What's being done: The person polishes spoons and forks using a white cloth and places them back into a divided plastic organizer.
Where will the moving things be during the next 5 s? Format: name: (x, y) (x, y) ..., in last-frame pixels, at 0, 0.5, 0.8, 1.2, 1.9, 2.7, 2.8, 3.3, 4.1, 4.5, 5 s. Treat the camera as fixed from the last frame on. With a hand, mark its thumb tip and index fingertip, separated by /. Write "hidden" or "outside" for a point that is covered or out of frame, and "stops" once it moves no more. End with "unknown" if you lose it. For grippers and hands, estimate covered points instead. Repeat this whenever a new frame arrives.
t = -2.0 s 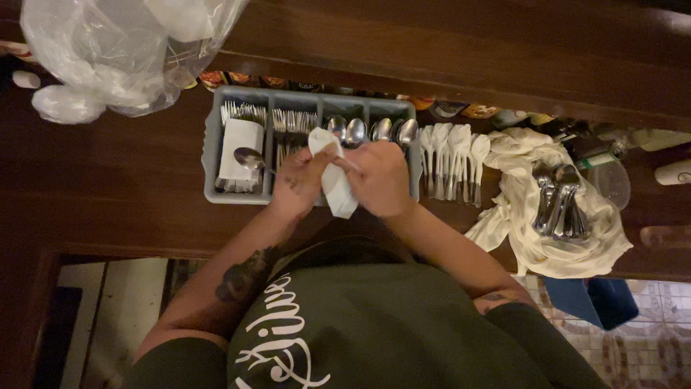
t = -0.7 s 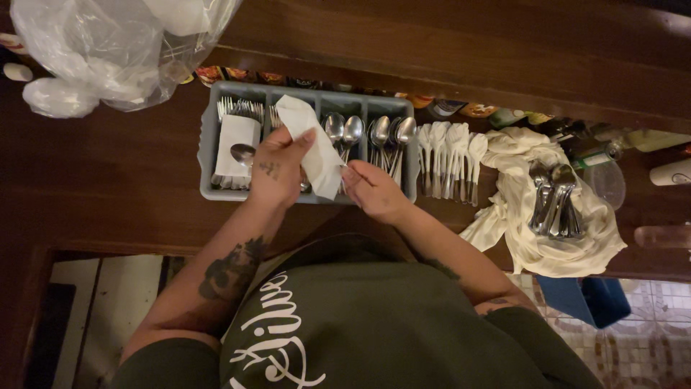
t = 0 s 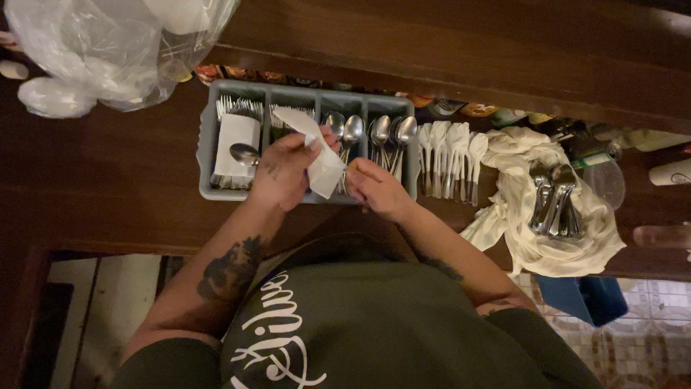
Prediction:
white paper napkin: (316, 151) (318, 156) (313, 151) (305, 138) (302, 137) (310, 140) (314, 145) (317, 148) (338, 154) (354, 159) (469, 153)
metal spoon and fork pair: (338, 164) (341, 175) (334, 170) (331, 162) (331, 164) (338, 169) (344, 174) (345, 177) (363, 178) (372, 179) (468, 172)
left hand: (317, 144)/(326, 133) (326, 160)/(330, 152) (327, 156)/(330, 155) (318, 149)/(324, 150) (321, 156)/(321, 154) (332, 162)/(338, 164) (337, 170)/(341, 169) (344, 169)/(350, 171) (360, 184)/(369, 184) (379, 190)/(385, 185) (324, 196)/(325, 184)
right hand: (350, 173)/(354, 186) (359, 179)/(367, 198) (350, 190)/(346, 196) (349, 191)/(346, 197) (361, 177)/(360, 194) (358, 199)/(361, 204) (373, 191)/(370, 210) (364, 202)/(362, 199) (386, 199)/(383, 211) (386, 206)/(390, 199) (458, 182)/(466, 183)

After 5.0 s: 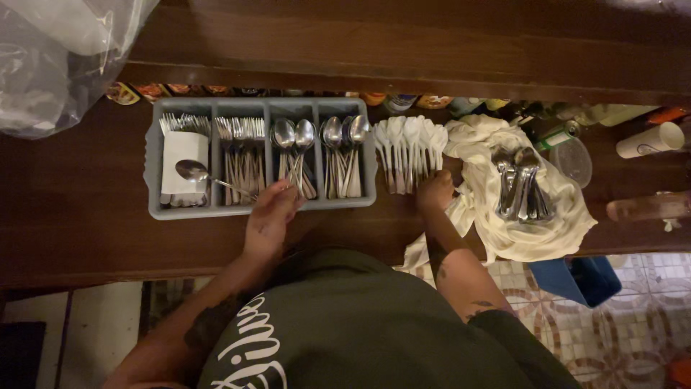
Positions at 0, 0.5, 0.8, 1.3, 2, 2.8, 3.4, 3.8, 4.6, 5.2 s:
white paper napkin: (437, 140) (435, 118) stops
metal spoon and fork pair: (437, 160) (436, 146) stops
single metal spoon: (212, 178) (212, 178) (212, 178) (212, 178) (212, 178) (212, 178) (185, 146) (214, 135) (154, 128) (8, 113)
metal spoon and fork pair: hidden hidden hidden (301, 128) (273, 126) (285, 128) (255, 146) (264, 136) (254, 147) (276, 149)
white paper napkin: (185, 159) (185, 159) (185, 159) (185, 159) (185, 159) (185, 159) (185, 159) (183, 138) (187, 145) (233, 153)
left hand: (286, 197)/(288, 185) (245, 221)/(247, 207) (221, 218)/(216, 205) (172, 220)/(172, 208) (134, 225)/(134, 214) (165, 194)/(157, 182) (192, 156)/(178, 146) (190, 153)/(184, 155) (203, 169)/(199, 164) (244, 196)/(224, 183)
right hand: (431, 171)/(439, 171) (366, 170)/(372, 165) (299, 168)/(306, 160) (303, 144)/(309, 137) (273, 151)/(283, 147) (284, 152)/(287, 124) (251, 168)/(261, 159) (256, 165)/(269, 156) (243, 163)/(251, 172) (249, 169)/(252, 158)

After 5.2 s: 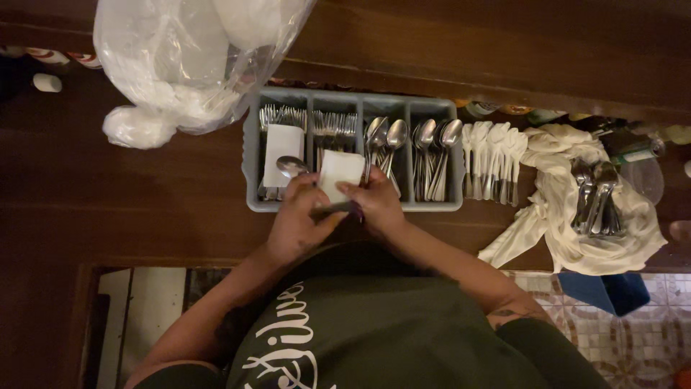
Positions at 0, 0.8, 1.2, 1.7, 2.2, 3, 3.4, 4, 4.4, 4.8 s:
metal spoon and fork pair: (367, 171) (361, 163) (359, 163) (357, 165) (353, 164) stops
white paper napkin: (341, 175) (339, 192) (333, 195) (337, 201) (330, 200) (278, 173) (323, 191) (327, 191) (288, 172) (323, 194)
left hand: (338, 214)/(324, 201) (320, 192)/(307, 174) (316, 196)/(310, 176) (252, 161)/(260, 162) (316, 185)/(334, 192) (253, 163)/(263, 158) (311, 187)/(321, 175) (324, 191)/(330, 168) (291, 178)/(294, 163) (309, 186)/(317, 169)
right hand: (341, 188)/(341, 177) (342, 192)/(349, 183) (339, 192)/(345, 187) (343, 195)/(351, 184) (340, 195)/(345, 187) (343, 194)/(349, 184) (332, 200)/(339, 187) (339, 193)/(341, 183) stops

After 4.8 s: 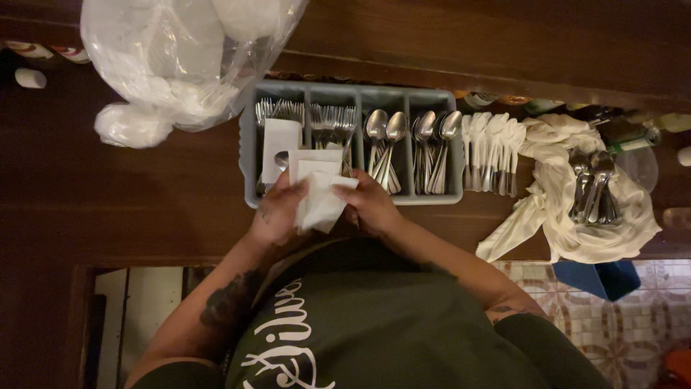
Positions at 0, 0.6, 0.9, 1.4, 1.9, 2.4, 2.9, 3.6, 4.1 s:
metal spoon and fork pair: (349, 160) (358, 162) (322, 191) (328, 189) (343, 201) (343, 201) (339, 203) (344, 192) (349, 188)
white paper napkin: (320, 190) (282, 179) (271, 169) (294, 181) (336, 172) (346, 175) (328, 177) (327, 197) (349, 196)
left hand: (305, 181)/(314, 164) (265, 172)/(268, 154) (276, 173)/(282, 158) (287, 157)/(301, 163) (341, 171)/(347, 134) (335, 172)/(332, 113) (340, 165)/(339, 104) (328, 171)/(348, 162) (347, 176)/(342, 178)
right hand: (335, 187)/(335, 180) (359, 179)/(352, 177) (339, 208)/(324, 202) (341, 204)/(326, 201) (359, 179)/(376, 153) (361, 196)/(356, 185) (363, 210)/(341, 192) (349, 161)/(352, 152) (350, 163)/(355, 159)

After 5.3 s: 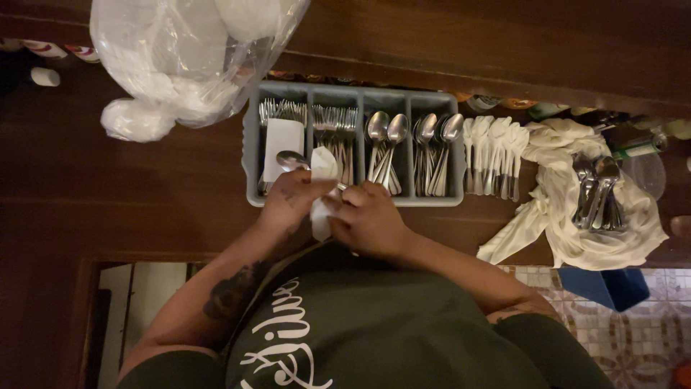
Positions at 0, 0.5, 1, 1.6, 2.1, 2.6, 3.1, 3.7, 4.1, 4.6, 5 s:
metal spoon and fork pair: (335, 192) (331, 179) (334, 179) (340, 186) (340, 186) (340, 179) (338, 182) (335, 182) (339, 179) (347, 198) (343, 187)
white paper napkin: (323, 191) (304, 160) (309, 166) (313, 160) (312, 169) (302, 151) (301, 151) (297, 149) (308, 149) (306, 171) (312, 154)
left hand: (332, 189)/(337, 182) (305, 147)/(309, 146) (304, 156)/(300, 126) (319, 166)/(326, 156) (326, 170)/(327, 171) (323, 164)/(325, 166) (325, 169)/(328, 167) (323, 170)/(326, 172) (335, 174)/(337, 179) (345, 195)/(346, 170) (352, 181)/(354, 174)
right hand: (335, 220)/(325, 200) (345, 194)/(344, 209) (353, 185)/(347, 195) (351, 198)/(359, 216) (360, 189)/(361, 209) (350, 197)/(353, 203) (351, 200)/(353, 205) (353, 205)/(357, 207) (364, 202)/(363, 213) (367, 204)/(384, 227) (355, 206)/(358, 221)

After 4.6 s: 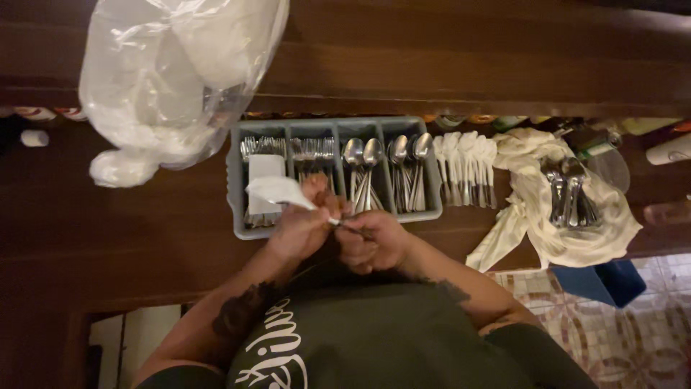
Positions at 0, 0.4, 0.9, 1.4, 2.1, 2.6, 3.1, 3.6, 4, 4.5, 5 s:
metal spoon and fork pair: (322, 214) (320, 204) (334, 202) (351, 193) (487, 176) (485, 169) (491, 173) stops
white paper napkin: (281, 192) (288, 177) (301, 175) (321, 175) (484, 151) (486, 147) stops
metal spoon and fork pair: hidden hidden hidden hidden hidden hidden (371, 168) (366, 157) (328, 159) (344, 147) (312, 171)
left hand: (324, 213)/(323, 189) (332, 199)/(334, 193) (346, 202)/(345, 202) (370, 187)/(385, 177) (338, 195)/(332, 174) (298, 196)/(295, 180) (277, 201)/(267, 179) (276, 204)/(264, 181) (276, 206)/(266, 182) (274, 206)/(266, 183) (257, 194)/(245, 177)
right hand: (347, 218)/(365, 239) (337, 222)/(342, 236) (350, 212)/(349, 229) (364, 216)/(363, 203) (479, 191)/(487, 190) (472, 180)/(479, 180) (372, 190)/(381, 184) (370, 176)/(374, 166) (320, 195)/(326, 188) (336, 169)/(337, 162) (316, 197)/(316, 188)

